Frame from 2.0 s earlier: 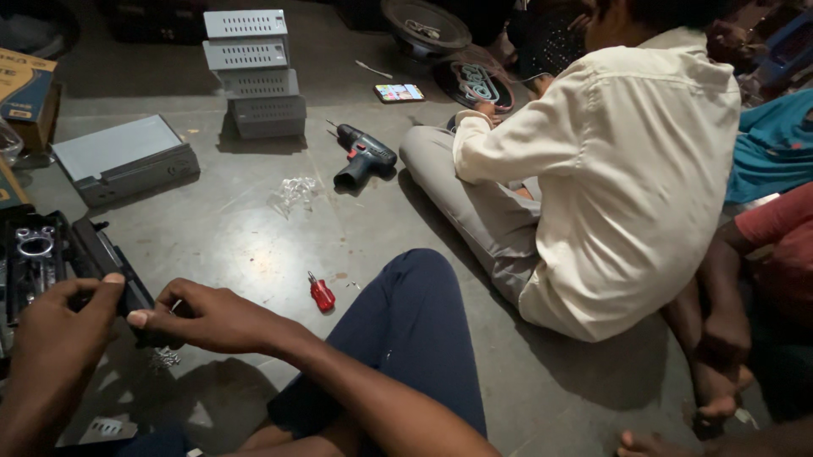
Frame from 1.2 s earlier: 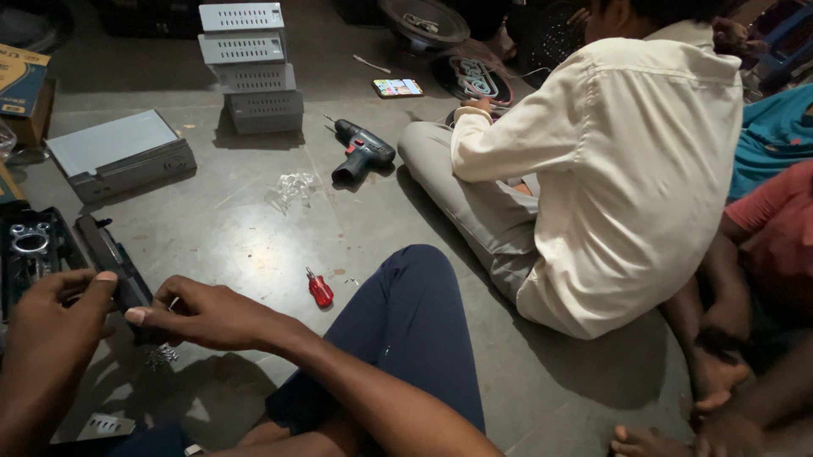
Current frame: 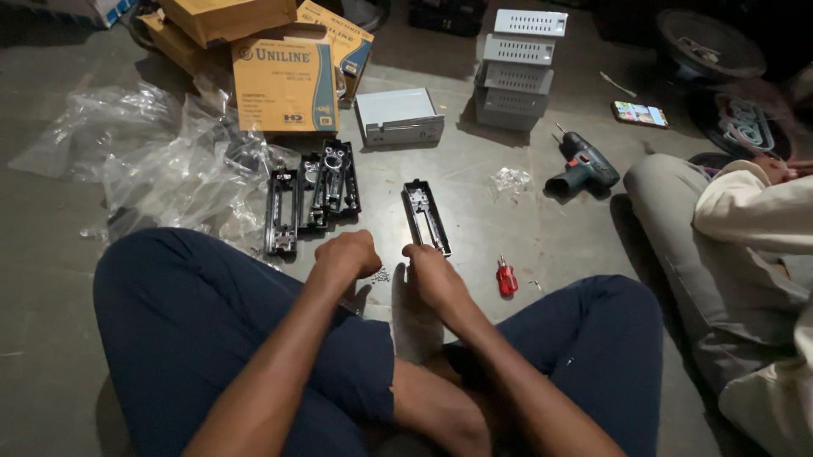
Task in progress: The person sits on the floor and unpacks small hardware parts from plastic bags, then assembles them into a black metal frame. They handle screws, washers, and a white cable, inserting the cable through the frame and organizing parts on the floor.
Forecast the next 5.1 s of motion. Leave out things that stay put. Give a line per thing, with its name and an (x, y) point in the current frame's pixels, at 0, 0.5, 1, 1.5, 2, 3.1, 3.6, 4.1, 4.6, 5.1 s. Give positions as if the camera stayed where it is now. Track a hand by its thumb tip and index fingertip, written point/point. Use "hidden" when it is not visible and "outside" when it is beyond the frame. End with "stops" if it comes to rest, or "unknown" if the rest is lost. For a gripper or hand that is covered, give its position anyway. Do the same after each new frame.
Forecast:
left hand: (365, 263)/(363, 255) (381, 245)/(370, 245) (372, 247)/(363, 244) (371, 246)/(364, 241) (374, 247)/(365, 245) (378, 243)/(365, 247) (377, 240)/(364, 242) (375, 237)/(364, 237) (374, 238)/(358, 238) (383, 244)/(366, 247)
right hand: (416, 268)/(406, 253) (402, 276)/(391, 255) (387, 286)/(373, 272) (390, 283)/(370, 271) (388, 281)/(380, 271) (394, 277)/(379, 256) (396, 275)/(376, 265) (390, 276)/(374, 262) (383, 299)/(376, 287) (380, 299)/(380, 288)

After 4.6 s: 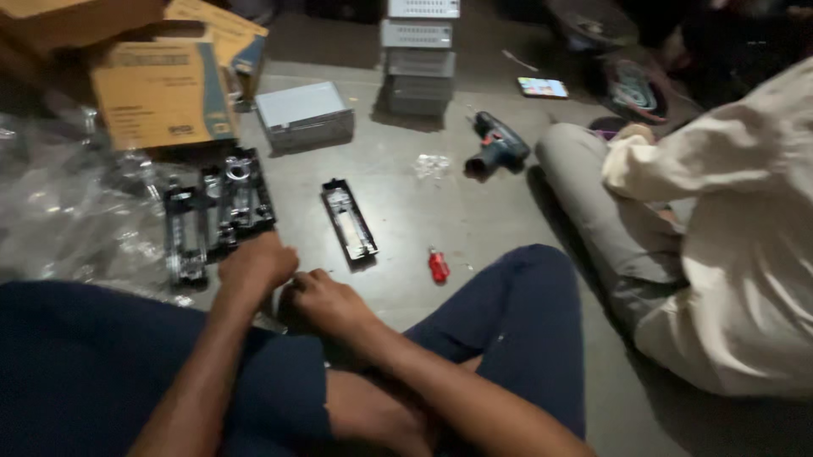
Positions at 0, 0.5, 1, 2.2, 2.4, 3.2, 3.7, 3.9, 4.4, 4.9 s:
left hand: (290, 252)/(275, 253) (304, 256)/(287, 261) (300, 257)/(285, 269) (303, 234)/(320, 248) (305, 235)/(319, 244) (311, 251)/(321, 257) (269, 235)/(279, 238) (278, 235)/(285, 240) (287, 239)/(296, 237) (294, 242)/(302, 239)
right hand: (311, 314)/(301, 302) (307, 315)/(307, 303) (314, 310)/(306, 288) (320, 281)/(310, 261) (318, 279)/(309, 258) (337, 245)/(333, 243) (326, 292)/(331, 263) (317, 312)/(320, 286) (322, 314)/(314, 296) (322, 310)/(313, 295)

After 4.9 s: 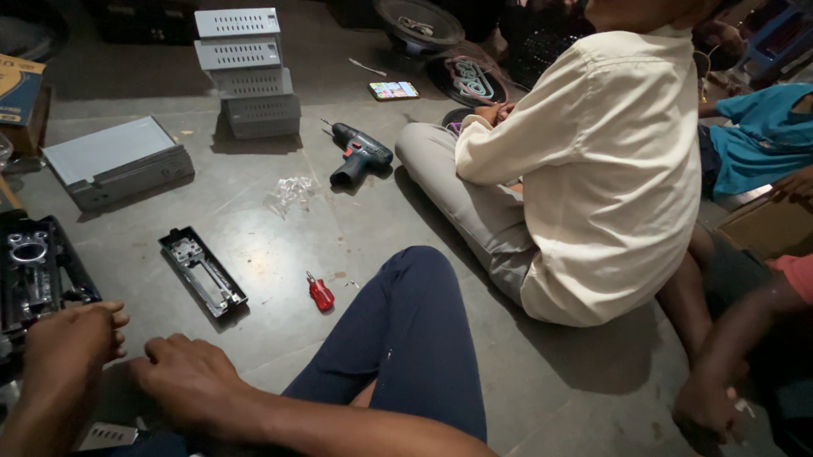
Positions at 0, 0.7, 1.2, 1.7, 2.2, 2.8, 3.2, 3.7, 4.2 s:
black plastic faceplate frame: (203, 273) (169, 273) (138, 195) (530, 23) (536, 45) (442, 29) (319, 20) (158, 182) (631, 38)
left hand: (105, 318)/(121, 310) (25, 313)/(43, 314) (30, 304)/(43, 305) (47, 305)/(65, 302) (67, 289)/(86, 286) (79, 289)/(94, 289) (86, 288)/(95, 294) (69, 279)/(70, 275) (573, 108)/(611, 64)
right hand: (162, 390)/(146, 377) (143, 332)/(146, 293) (163, 209)/(163, 229) (452, 108)/(415, 75) (516, 153)/(425, 110) (567, 149)/(424, 122) (436, 122)/(337, 112) (171, 213)/(175, 205) (513, 24)/(436, 11)

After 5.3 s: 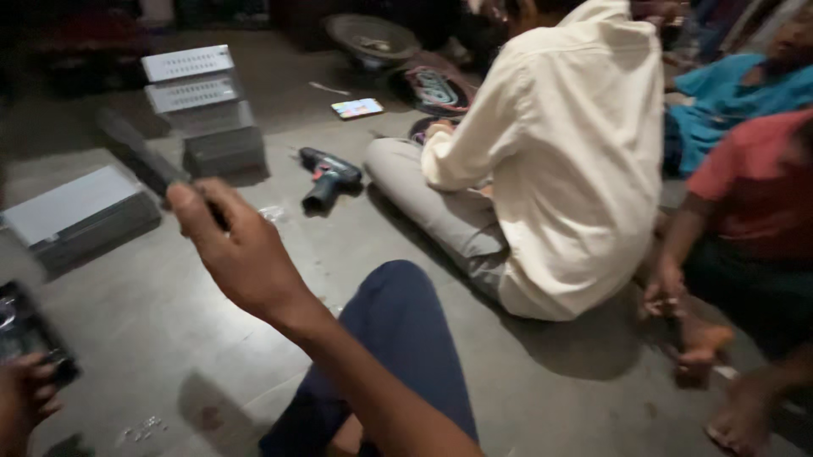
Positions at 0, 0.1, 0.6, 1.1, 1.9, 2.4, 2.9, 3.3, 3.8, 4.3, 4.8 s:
black plastic faceplate frame: (155, 165) (128, 224) (184, 308) (162, 306) (173, 307) stops
handful of small silver screws: hidden hidden hidden hidden hidden hidden hidden (125, 403) (76, 393) (84, 393) (84, 394)
left hand: (136, 285)/(136, 271) (11, 335)/(19, 325) outside/(15, 361) outside/(11, 360) outside/(11, 366) (11, 368)/(36, 362) (78, 365)/(100, 373) (100, 360)/(132, 372) (39, 367)/(98, 353) (56, 367)/(106, 358) (53, 366)/(106, 357)
right hand: (181, 197)/(174, 215) (140, 252)/(157, 259) (158, 354)/(174, 331) (164, 366)/(138, 353) (154, 456)/(120, 452) outside/(117, 456) (136, 411)/(131, 407) (111, 407)/(85, 398) (160, 422)/(148, 417) (147, 433)/(108, 440) outside

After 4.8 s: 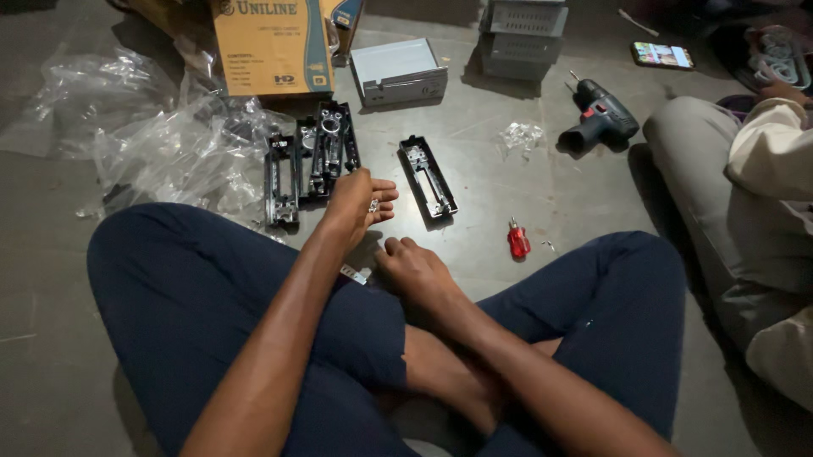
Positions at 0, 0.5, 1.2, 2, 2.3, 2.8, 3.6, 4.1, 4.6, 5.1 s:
black faceplate frame with chrome inserts: (281, 183) (281, 183) (281, 183) (281, 183) (281, 183) (281, 183) (279, 155) (286, 135) (309, 131) (320, 133)
black faceplate frame with chrome ring: (309, 157) (309, 157) (309, 157) (309, 157) (309, 157) (309, 157) (309, 157) (309, 157) (335, 124) (345, 125)
black faceplate frame with chrome ring: (335, 140) (335, 140) (335, 140) (335, 140) (335, 140) (335, 140) (335, 140) (335, 140) (359, 111) (363, 106)
handful of small silver screws: (373, 206) (373, 207) (393, 226) hidden hidden hidden hidden hidden hidden hidden
small clear plastic bag: hidden hidden hidden hidden (235, 197) (235, 197) (235, 197) (235, 197) (237, 176) (220, 159)
left hand: (368, 176)/(392, 187) (368, 175)/(392, 189) (394, 188)/(411, 207) (263, 106)/(259, 142) (219, 214)/(187, 230) (161, 203)/(140, 204) (211, 214)/(220, 229) (151, 174)/(152, 192) (228, 171)/(198, 183) (210, 164)/(199, 179)
right hand: (404, 289)/(385, 259) (404, 282)/(395, 257) (406, 218)/(413, 211) (411, 222)/(407, 213) (409, 224)/(404, 216) (410, 216)/(404, 211) (299, 212)/(287, 189) (308, 178)/(304, 167) (344, 173)/(335, 151) (357, 164)/(350, 146)

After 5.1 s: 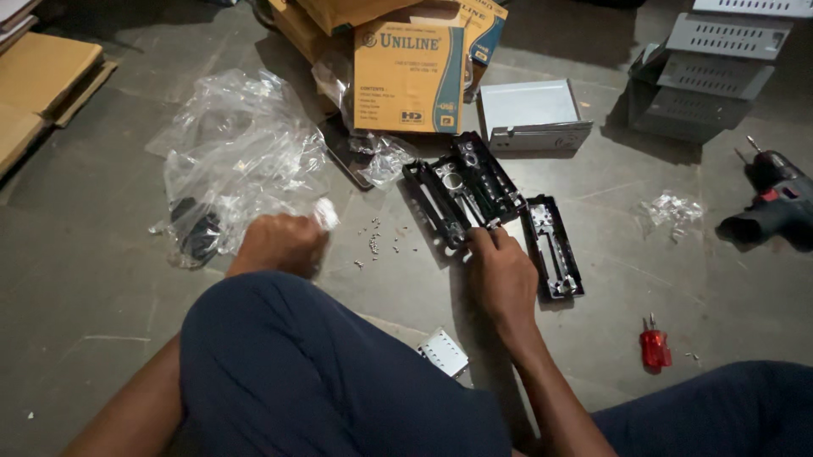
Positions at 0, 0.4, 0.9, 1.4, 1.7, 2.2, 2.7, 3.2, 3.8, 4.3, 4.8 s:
loose small silver screws: (376, 239) (376, 239) hidden hidden hidden hidden hidden hidden (365, 255) (369, 255) (365, 263)
small clear plastic bag: (323, 216) (284, 241) (249, 229) (216, 217) (217, 211) (223, 229) stops
crumpled clear plastic bags: (241, 152) (225, 153) (222, 154) stops
left hand: (313, 229)/(299, 244) (253, 188)/(219, 195) (308, 274)/(291, 261) (249, 239)/(235, 224) (263, 231)/(254, 213) (377, 255)/(368, 246) (383, 258)/(384, 242) (381, 258)/(383, 239) (350, 252)/(353, 226) (355, 252)/(358, 226) (348, 254)/(352, 231)
right hand: (476, 255)/(471, 234) (418, 277)/(413, 244) (347, 246)/(359, 209) (332, 274)/(313, 259) (372, 275)/(349, 265) (401, 254)/(393, 240) (401, 257)/(393, 242) (403, 258)/(394, 241) (377, 279)/(388, 230) (372, 280)/(384, 229) (369, 282)/(381, 232)

